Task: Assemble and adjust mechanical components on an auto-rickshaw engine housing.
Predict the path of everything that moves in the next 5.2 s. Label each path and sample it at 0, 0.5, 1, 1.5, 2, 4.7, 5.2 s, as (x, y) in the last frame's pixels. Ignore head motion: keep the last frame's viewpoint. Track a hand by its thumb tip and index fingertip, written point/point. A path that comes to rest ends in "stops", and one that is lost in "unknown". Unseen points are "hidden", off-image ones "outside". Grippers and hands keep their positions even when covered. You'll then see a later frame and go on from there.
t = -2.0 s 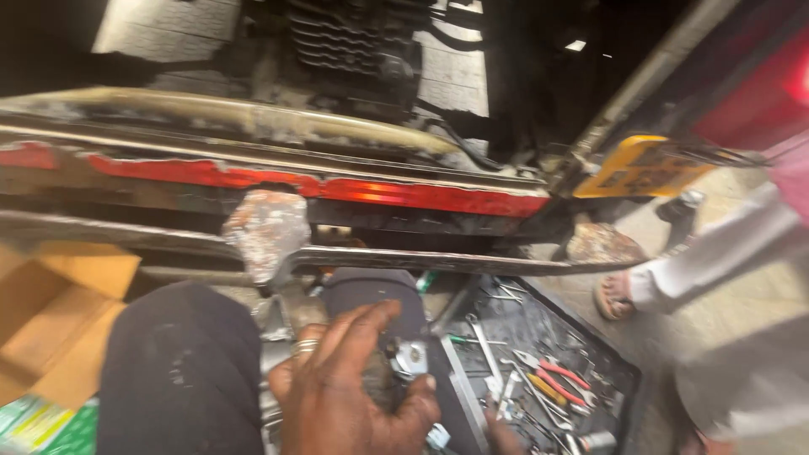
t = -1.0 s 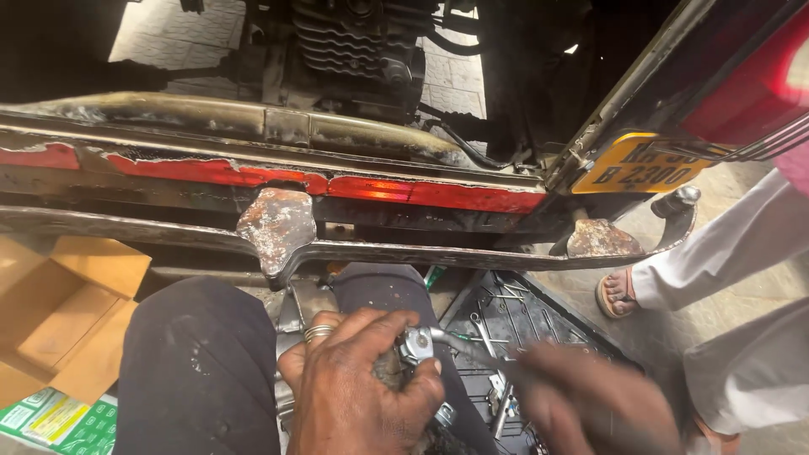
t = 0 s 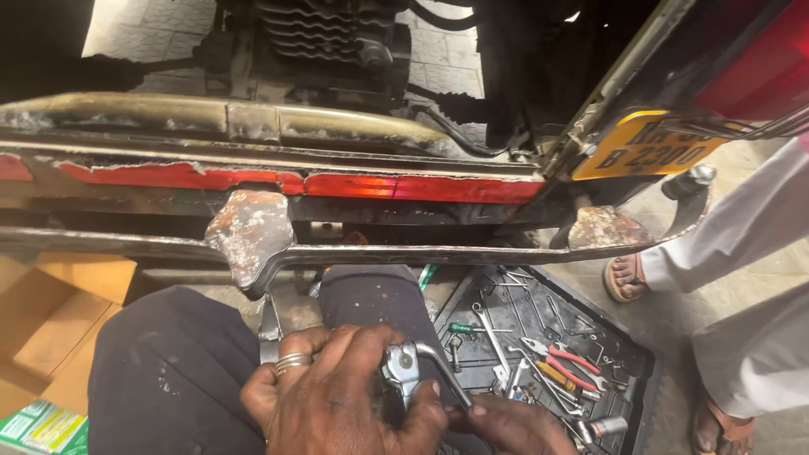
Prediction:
grey engine housing with silver lever: (348, 404) (333, 415) (331, 413) (292, 421) (295, 418) (404, 335) (390, 345)
steel offset ring spanner: (460, 397) (444, 386) (450, 272) (442, 295) (455, 407) hidden (686, 334)
left hand: (418, 398)/(385, 333) (406, 395)/(378, 326) (398, 402)/(377, 345) (405, 406)/(385, 331) (410, 402)/(384, 330) (448, 364)/(455, 297) (454, 329)/(456, 266)
right hand: (493, 418)/(476, 389) (478, 423)/(460, 392) (428, 237)/(422, 260) (518, 297)/(500, 325) (459, 438)/(455, 431) unknown

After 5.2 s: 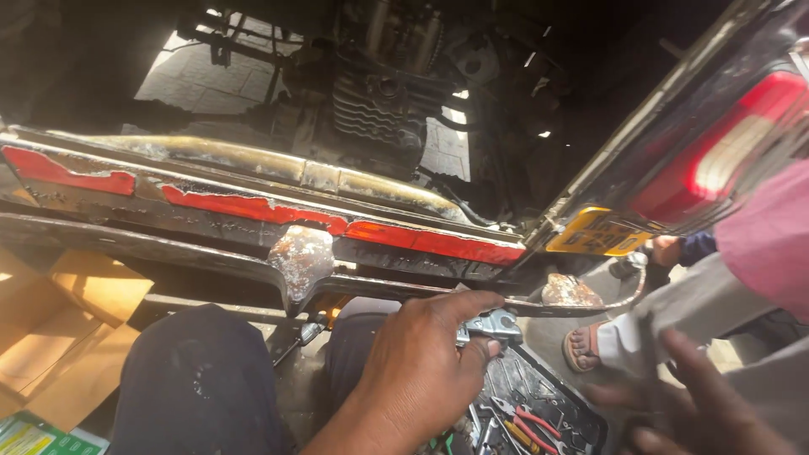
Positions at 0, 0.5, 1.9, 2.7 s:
grey engine housing with silver lever: (449, 360) (470, 365) (466, 369) (452, 366)
steel offset ring spanner: (651, 373) (692, 355) (613, 329) (578, 323)
left hand: (499, 351)/(501, 308) (513, 351)/(515, 307) (519, 385)/(495, 313) (486, 368)/(468, 326)
right hand: outside/(661, 406) (622, 384)/(608, 359) (608, 336)/(622, 291) (620, 336)/(603, 295)

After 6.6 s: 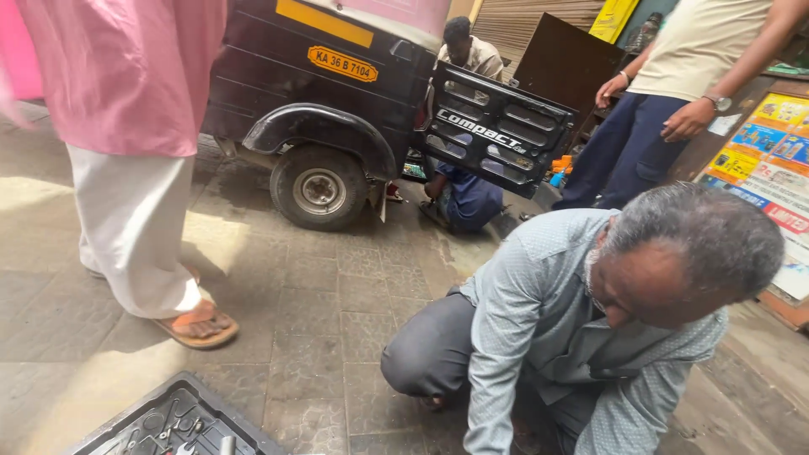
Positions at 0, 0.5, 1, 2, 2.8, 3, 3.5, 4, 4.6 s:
steel offset ring spanner: hidden outside outside outside outside outside outside (368, 454) (413, 445)

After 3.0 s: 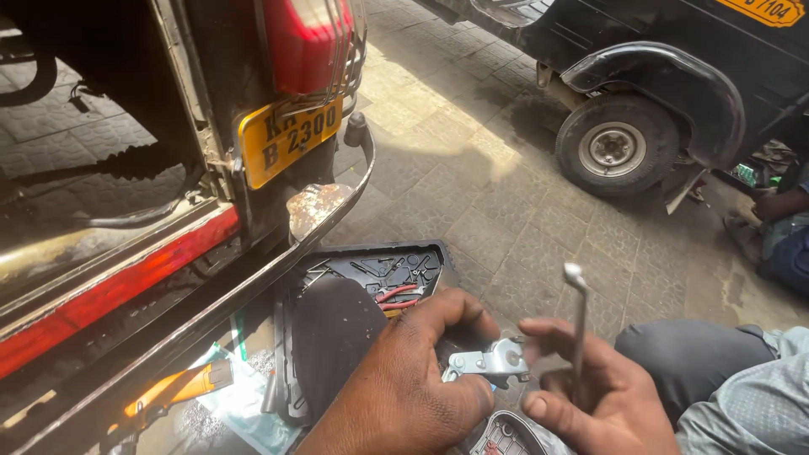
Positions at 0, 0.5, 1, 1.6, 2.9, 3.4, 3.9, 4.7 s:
grey engine housing with silver lever: (455, 404) (438, 423) (394, 425) (379, 431) hidden hidden (418, 318) (372, 412)
steel offset ring spanner: (579, 335) (528, 342) (621, 359) (672, 383) (465, 336) (484, 333) hidden hidden
red-handled pliers: (397, 298) (397, 298) (397, 298) (397, 298) (397, 298) (406, 309) (423, 304) (627, 330)
left hand: (481, 386)/(484, 338) (488, 436)/(496, 360) outside/(517, 354) (516, 428)/(516, 378) unknown
right hand: (540, 400)/(536, 343) (533, 409)/(516, 351) (674, 366)/(620, 325) (735, 401)/(684, 377) (459, 347)/(465, 330) (421, 312)/(411, 291) (430, 329)/(428, 322) (687, 346)/(660, 327)

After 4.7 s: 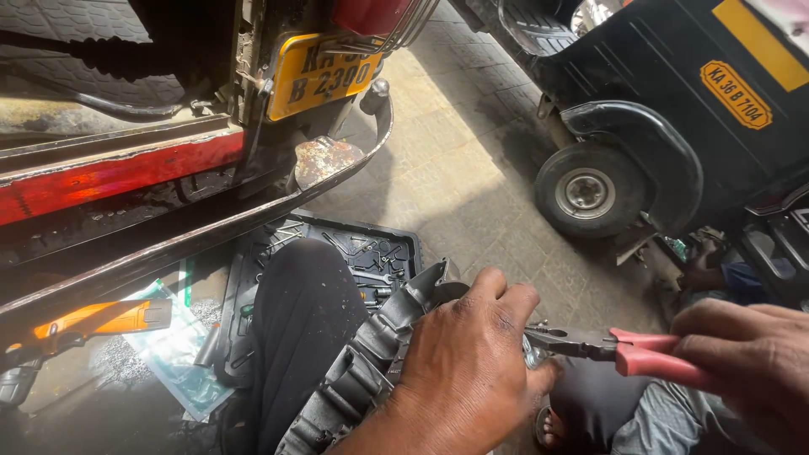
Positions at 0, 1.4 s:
grey engine housing with silver lever: (392, 373) (361, 386)
red-handled pliers: (626, 351) (626, 302)
left hand: (559, 377)/(523, 315) (542, 382)/(513, 336)
right hand: (673, 376)/(649, 357) (806, 309)/(780, 298)

